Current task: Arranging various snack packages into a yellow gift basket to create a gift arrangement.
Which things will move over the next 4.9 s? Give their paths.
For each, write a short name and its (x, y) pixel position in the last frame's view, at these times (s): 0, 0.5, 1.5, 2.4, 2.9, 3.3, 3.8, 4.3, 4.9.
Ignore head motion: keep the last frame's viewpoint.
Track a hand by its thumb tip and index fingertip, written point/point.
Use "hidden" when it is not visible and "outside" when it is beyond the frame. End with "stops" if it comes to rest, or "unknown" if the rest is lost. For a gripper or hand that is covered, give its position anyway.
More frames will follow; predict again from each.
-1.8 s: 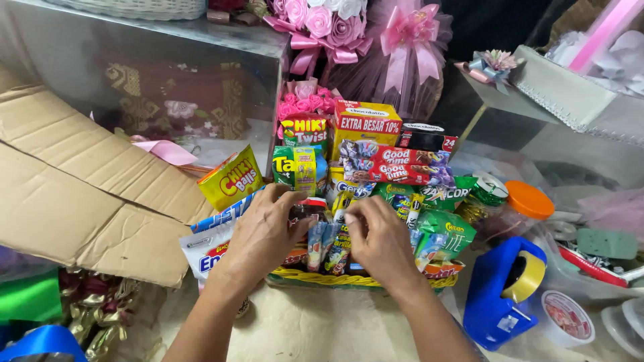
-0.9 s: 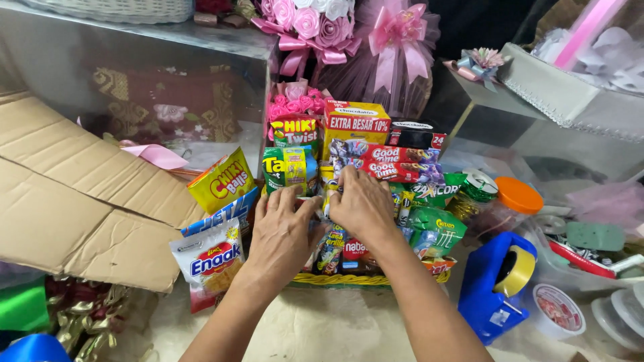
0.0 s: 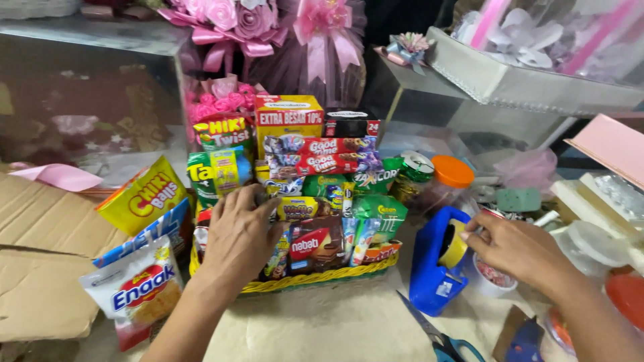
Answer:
strip of clear tape: hidden hidden hidden hidden hidden (453, 307) (414, 276) (381, 261) (389, 271)
left hand: (282, 224)/(280, 196) (388, 297)/(377, 277) (427, 323)/(439, 302) (450, 294)/(460, 277) (451, 292)/(462, 278) (449, 295)/(468, 270) (412, 278)/(411, 273) (374, 270)/(375, 268) (327, 199)/(329, 169)
right hand: (462, 235)/(469, 233) (463, 260)/(450, 271) (458, 293)/(454, 293) (458, 292)/(458, 292) (463, 298)/(459, 299) (462, 319)/(461, 317) (424, 271)/(406, 285) (417, 246)/(381, 248) (396, 265)/(396, 270)

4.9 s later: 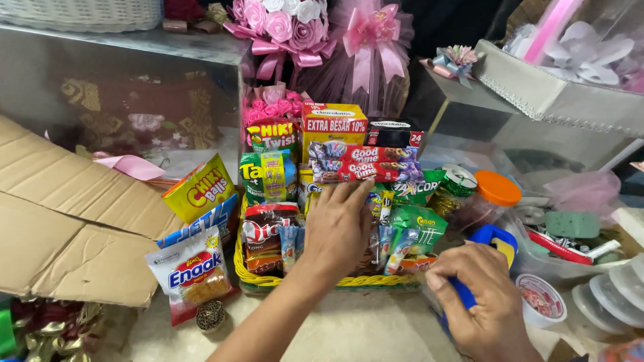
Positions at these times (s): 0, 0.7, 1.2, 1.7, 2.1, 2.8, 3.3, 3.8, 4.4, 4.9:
strip of clear tape: (427, 281) (433, 257) (412, 180) (380, 171) (371, 176) hidden hidden hidden hidden hidden
left hand: (367, 205)/(370, 177) (357, 177)/(362, 167) (355, 177)/(362, 169) (366, 180)/(373, 149) (350, 170)/(362, 150) (349, 195)/(352, 191) (362, 204)/(364, 201) (360, 217)/(359, 209) (363, 224)/(363, 203) (358, 221)/(359, 207)
right hand: (435, 275)/(434, 280) (446, 256)/(445, 263) (420, 180)/(418, 185) (389, 172)/(386, 172) (383, 180)/(383, 180) (380, 176)/(384, 177) (370, 181)/(374, 179) (369, 181)/(372, 179) (372, 175)/(374, 174) (377, 167)/(386, 150)

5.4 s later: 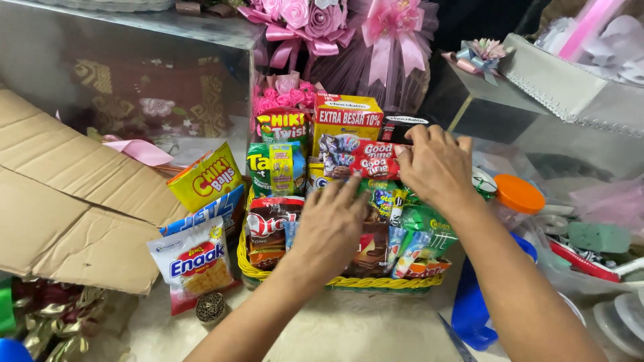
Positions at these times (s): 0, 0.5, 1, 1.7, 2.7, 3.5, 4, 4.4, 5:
left hand: (347, 215)/(365, 196) (254, 195)/(260, 169) (219, 191)/(221, 164) (249, 227)/(252, 198) (262, 234)/(267, 203) (256, 227)/(261, 208) (253, 230)/(254, 189) (256, 226)/(256, 192) (256, 214)/(253, 184)
right hand: (402, 154)/(411, 140) (386, 188)/(383, 178) (367, 207)/(382, 188) (323, 195)/(324, 190) (327, 200)/(328, 189) (291, 230)/(289, 214) (287, 298)/(281, 261) unknown

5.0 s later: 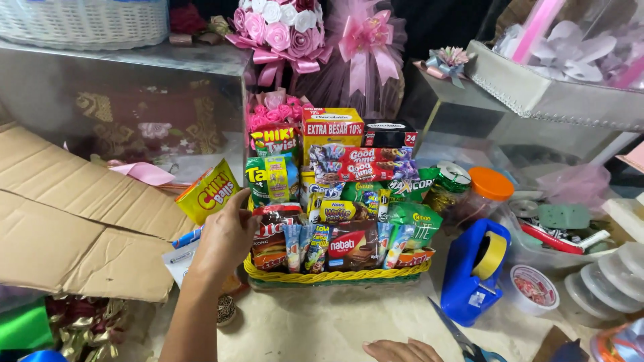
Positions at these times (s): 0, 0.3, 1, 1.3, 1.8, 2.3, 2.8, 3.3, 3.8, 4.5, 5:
teal-handled scissors: (466, 345) (466, 345) (466, 345) (461, 338) (436, 333) (431, 316) stops
left hand: (254, 216)/(249, 190) (254, 217)/(248, 187) (251, 220)/(253, 185) (252, 218)/(254, 187) (256, 218)/(251, 192) (256, 221)/(250, 195) (255, 222)/(250, 195) (254, 222)/(251, 197) (255, 219)/(248, 194) (253, 222)/(241, 192) (240, 231)/(237, 232)
right hand: outside/(362, 342) outside/(369, 346) outside/(404, 337) (458, 356)/(466, 330) (431, 346)/(446, 335) (438, 297)/(452, 281) (461, 284)/(503, 256) (469, 282)/(514, 254) (429, 323)/(439, 297) (439, 319)/(439, 294) (440, 254)/(434, 244)

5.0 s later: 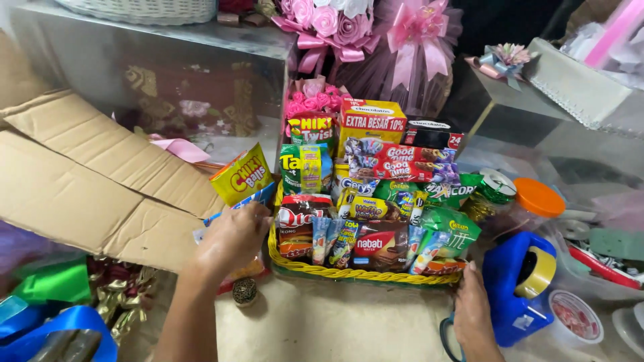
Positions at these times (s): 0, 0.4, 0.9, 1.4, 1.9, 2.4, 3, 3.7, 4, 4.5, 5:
yellow wicker basket of snacks: (364, 227) (362, 232) (356, 235) (360, 228) (379, 240) (374, 244) (379, 244) (365, 243) (363, 245) (362, 236) (374, 241)
left hand: (268, 217)/(265, 217) (263, 246)/(268, 223) (254, 242)/(256, 229) (253, 244)/(254, 231) (263, 246)/(275, 243) (259, 242)/(270, 233) (273, 214)/(278, 203) (284, 188)/(273, 180) (294, 186)/(283, 178) (298, 182)/(297, 170) outside/(393, 354)
right hand: (472, 267)/(466, 255) (471, 276)/(461, 270) (442, 305)/(470, 266) (470, 269)/(458, 256) (505, 286)/(506, 264) (488, 302)/(495, 275) (447, 344)/(475, 315) outside/(415, 330) (367, 352)/(398, 320) outside/(369, 338) (418, 345)/(413, 325)

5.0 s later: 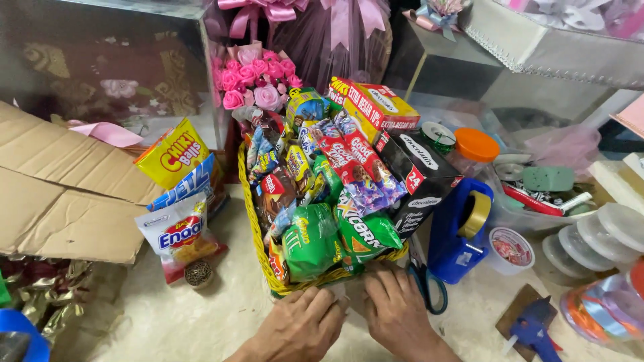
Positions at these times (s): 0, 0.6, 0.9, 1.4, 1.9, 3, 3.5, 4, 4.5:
left hand: (346, 311)/(344, 302) (345, 295)/(345, 265) (343, 294)/(344, 259) (344, 292)/(341, 261) (338, 292)/(346, 270) (339, 296)/(348, 261) (338, 293)/(349, 261) stops
right hand: (370, 292)/(364, 275) (371, 288)/(361, 279) (370, 288)/(358, 272) (365, 288)/(351, 264) (361, 273)/(361, 266) (498, 236)/(495, 261) (472, 239)/(466, 242) (476, 241)/(479, 249) (471, 258)/(469, 257)

